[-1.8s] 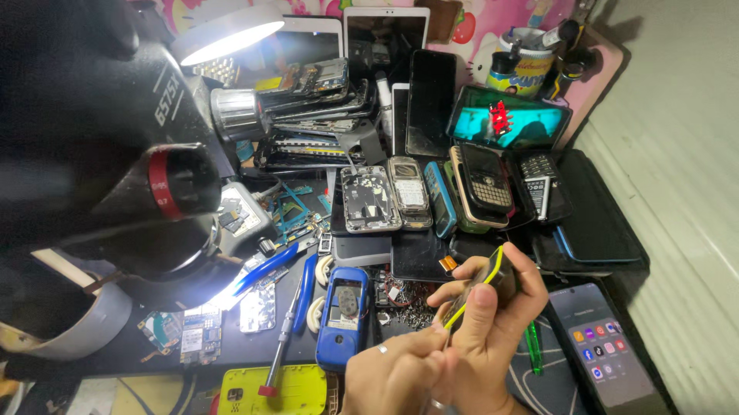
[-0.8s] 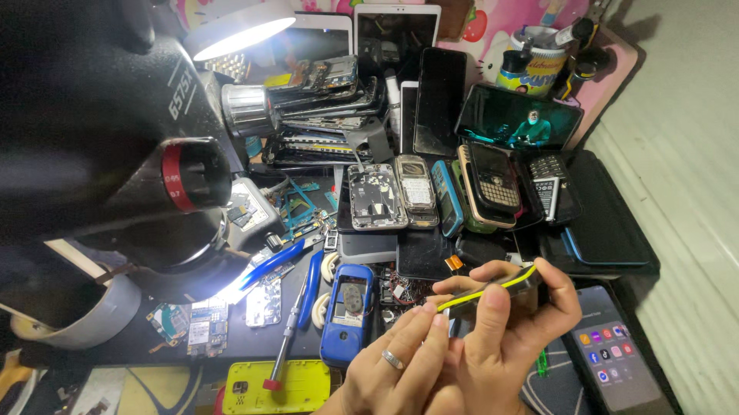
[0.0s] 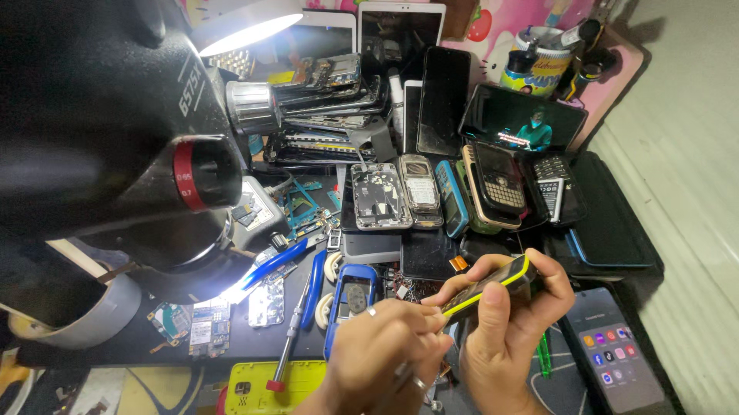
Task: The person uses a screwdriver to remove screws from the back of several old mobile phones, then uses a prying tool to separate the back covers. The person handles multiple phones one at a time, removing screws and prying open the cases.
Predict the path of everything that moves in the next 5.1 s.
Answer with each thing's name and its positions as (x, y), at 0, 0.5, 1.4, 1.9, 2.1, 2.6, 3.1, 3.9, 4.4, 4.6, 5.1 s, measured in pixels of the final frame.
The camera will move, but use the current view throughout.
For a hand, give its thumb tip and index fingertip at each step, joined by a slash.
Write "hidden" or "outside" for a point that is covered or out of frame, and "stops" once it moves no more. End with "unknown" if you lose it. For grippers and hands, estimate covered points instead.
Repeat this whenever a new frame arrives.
keypad phone body: (499, 289) (486, 296) (496, 289) (488, 288) (489, 288) (477, 266) (478, 262) (424, 259) (422, 303) (421, 307) (449, 291)
yellow-rimmed phone front cover: (485, 285) (477, 281) (486, 278) (481, 279) (484, 279) (469, 258) (472, 255) (419, 250) (412, 290) (410, 298) (437, 286)
thin metal prying tool: (400, 376) (386, 376) (363, 377) (381, 384) (381, 383) (382, 382) (384, 381) (356, 369) (310, 340) (338, 374) (327, 366)
left hand: (450, 337)/(425, 343) (440, 329)/(415, 358) (433, 327)/(409, 332) (435, 332)/(411, 339) (439, 330)/(415, 355) (428, 320)/(407, 352) (434, 326)/(413, 335) (402, 317)/(379, 327) (398, 311)/(387, 314) (409, 321)/(388, 327) (406, 327)/(380, 329)
right hand: (490, 290)/(524, 262) (439, 299)/(516, 252) (466, 288)/(538, 243) (455, 293)/(526, 245) (457, 293)/(533, 249) (430, 303)/(511, 226) (471, 269)/(501, 212) (426, 308)/(515, 219) (426, 313)/(428, 272) (421, 317)/(425, 278) (431, 304)/(458, 258)

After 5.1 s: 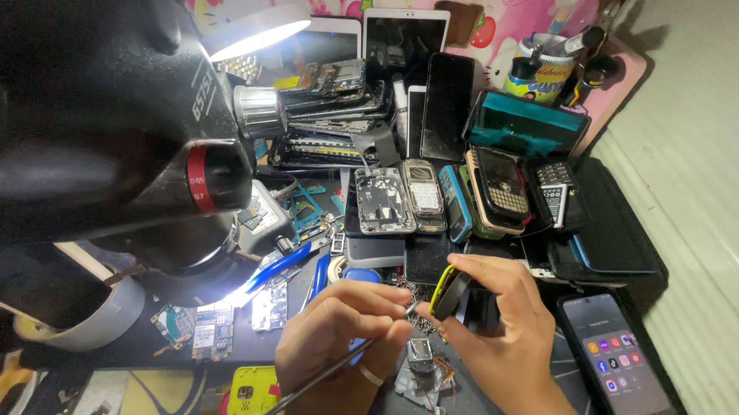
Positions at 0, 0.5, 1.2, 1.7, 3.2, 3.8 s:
thin metal prying tool: (333, 368) (346, 370) (364, 368) (377, 367) (355, 363) (367, 374)
left hand: (411, 329)/(385, 332) (421, 327)/(396, 334) (425, 332)/(401, 342) (421, 327)/(412, 312) (418, 324)/(406, 316) (428, 338)/(415, 330)
right hand: (434, 307)/(462, 261) (436, 313)/(455, 269) (413, 324)/(448, 268) (417, 318)/(442, 271) (478, 274)/(476, 258) (464, 288)/(472, 265)

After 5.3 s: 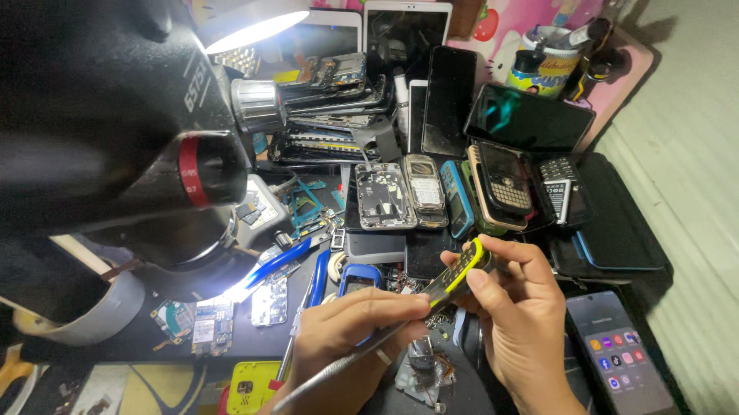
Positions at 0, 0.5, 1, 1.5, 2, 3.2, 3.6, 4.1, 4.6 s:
keypad phone body: (460, 281) (459, 284) (460, 285) (458, 283) (459, 284) (459, 286) (461, 287) (476, 271) (490, 273)
yellow-rimmed phone front cover: (453, 276) (451, 277) (447, 283) (448, 280) (453, 278) (449, 281) (447, 279) (465, 267) (482, 268)
thin metal prying tool: (344, 362) (333, 335) (352, 370) (354, 373) (356, 376) (392, 394) (375, 389) (385, 392) (352, 377)
left hand: (418, 332)/(418, 307) (413, 316)/(410, 300) (424, 320)/(416, 310) (439, 324)/(432, 332) (428, 327)/(419, 319) (424, 327)/(418, 320) (420, 321)/(415, 318) (429, 331)/(428, 322) (429, 332)/(413, 328)
right hand: (475, 273)/(482, 244) (465, 284)/(482, 247) (456, 295)/(476, 262) (454, 297)/(474, 263) (458, 287)/(476, 255) (463, 289)/(485, 258) (471, 294)/(486, 250) (448, 287)/(477, 226) (482, 268)/(502, 221)

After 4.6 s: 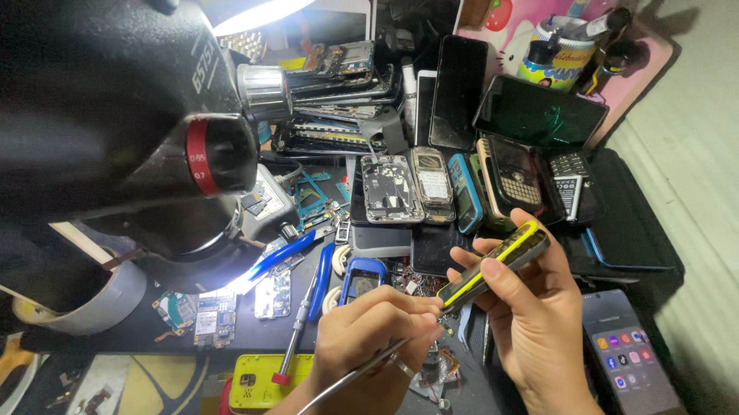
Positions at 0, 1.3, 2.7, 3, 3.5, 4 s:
keypad phone body: (499, 269) (502, 270) (498, 272) (498, 273) (484, 281) (533, 281)
yellow-rimmed phone front cover: (491, 263) (493, 263) (490, 265) (490, 265) (460, 241) (410, 212)
thin metal prying tool: (360, 370) hidden (373, 378) (366, 381) (354, 386) (296, 315)
left hand: (437, 326)/(423, 322) (449, 336)/(434, 359) (447, 344)/(427, 339) (447, 348)/(425, 358) (417, 305)/(405, 320) (371, 276)/(357, 275)
right hand: (492, 264)/(513, 216) (488, 273)/(529, 213) (515, 257)/(497, 217) (507, 265)/(504, 218) (509, 265)/(492, 231) (518, 251)/(515, 220)

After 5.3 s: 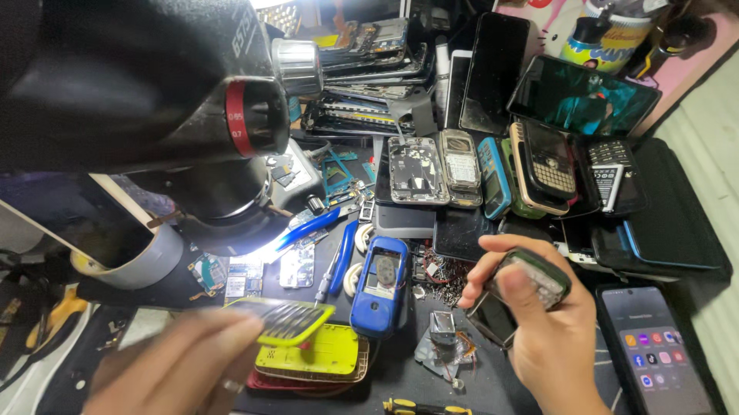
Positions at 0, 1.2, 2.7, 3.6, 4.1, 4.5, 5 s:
keypad phone body: (522, 290) (512, 289) (541, 271) (551, 268) (558, 264) (548, 271) (552, 269)
yellow-rimmed phone front cover: (281, 320) (186, 353) (225, 336) stops
left hand: (240, 362)/(250, 326) (199, 391)/(198, 371) (473, 321)/(475, 312) (479, 395)/(478, 378) (446, 396)/(437, 394) (454, 385)/(447, 379) (451, 394)/(441, 392)
right hand: (509, 270)/(487, 246) (490, 271)/(480, 247) (625, 221)/(539, 217) (636, 217)/(552, 213) (651, 217)/(559, 213) (639, 220)/(543, 223) (645, 220)/(553, 221)

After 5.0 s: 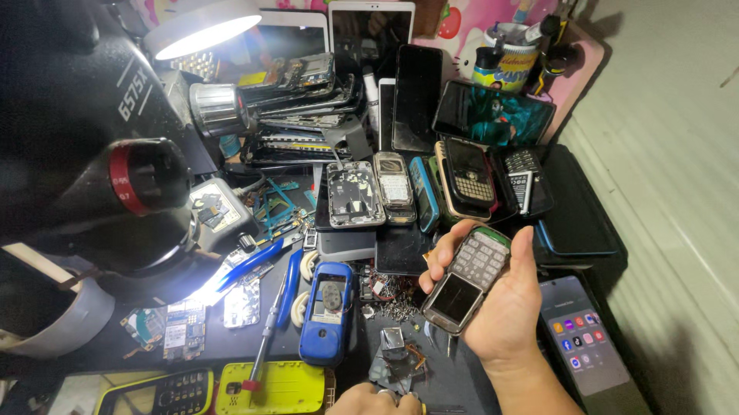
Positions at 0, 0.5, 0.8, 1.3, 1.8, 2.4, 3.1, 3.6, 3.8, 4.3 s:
keypad phone body: (466, 280) (468, 279) (465, 280) (477, 275) (474, 286) (446, 256) (440, 261) (450, 283) (439, 296) (431, 315)
thin metal prying tool: hidden hidden hidden hidden (337, 247) (327, 265) (329, 259) stops
yellow and black screwdriver: (365, 414) (365, 414) (365, 414) (365, 414) (365, 414) (365, 414) (365, 352) (365, 310) (335, 294) (349, 292)
left hand: (407, 414)/(398, 413) (420, 412)/outside outside (334, 355)/(337, 340) (339, 304)/(345, 280) (347, 366)/(336, 360) (414, 395)/(404, 393) (360, 323)/(357, 317) (322, 308)/(318, 302) (342, 316)/(337, 307)
right hand: (533, 227)/(461, 236) (535, 229)/(464, 236) (533, 228)/(461, 236) (550, 226)/(474, 228) (557, 234)/(465, 232) (496, 242)/(471, 224) (441, 291)/(436, 241) (500, 241)/(429, 248) (474, 250)/(410, 245) (452, 265)/(396, 265)

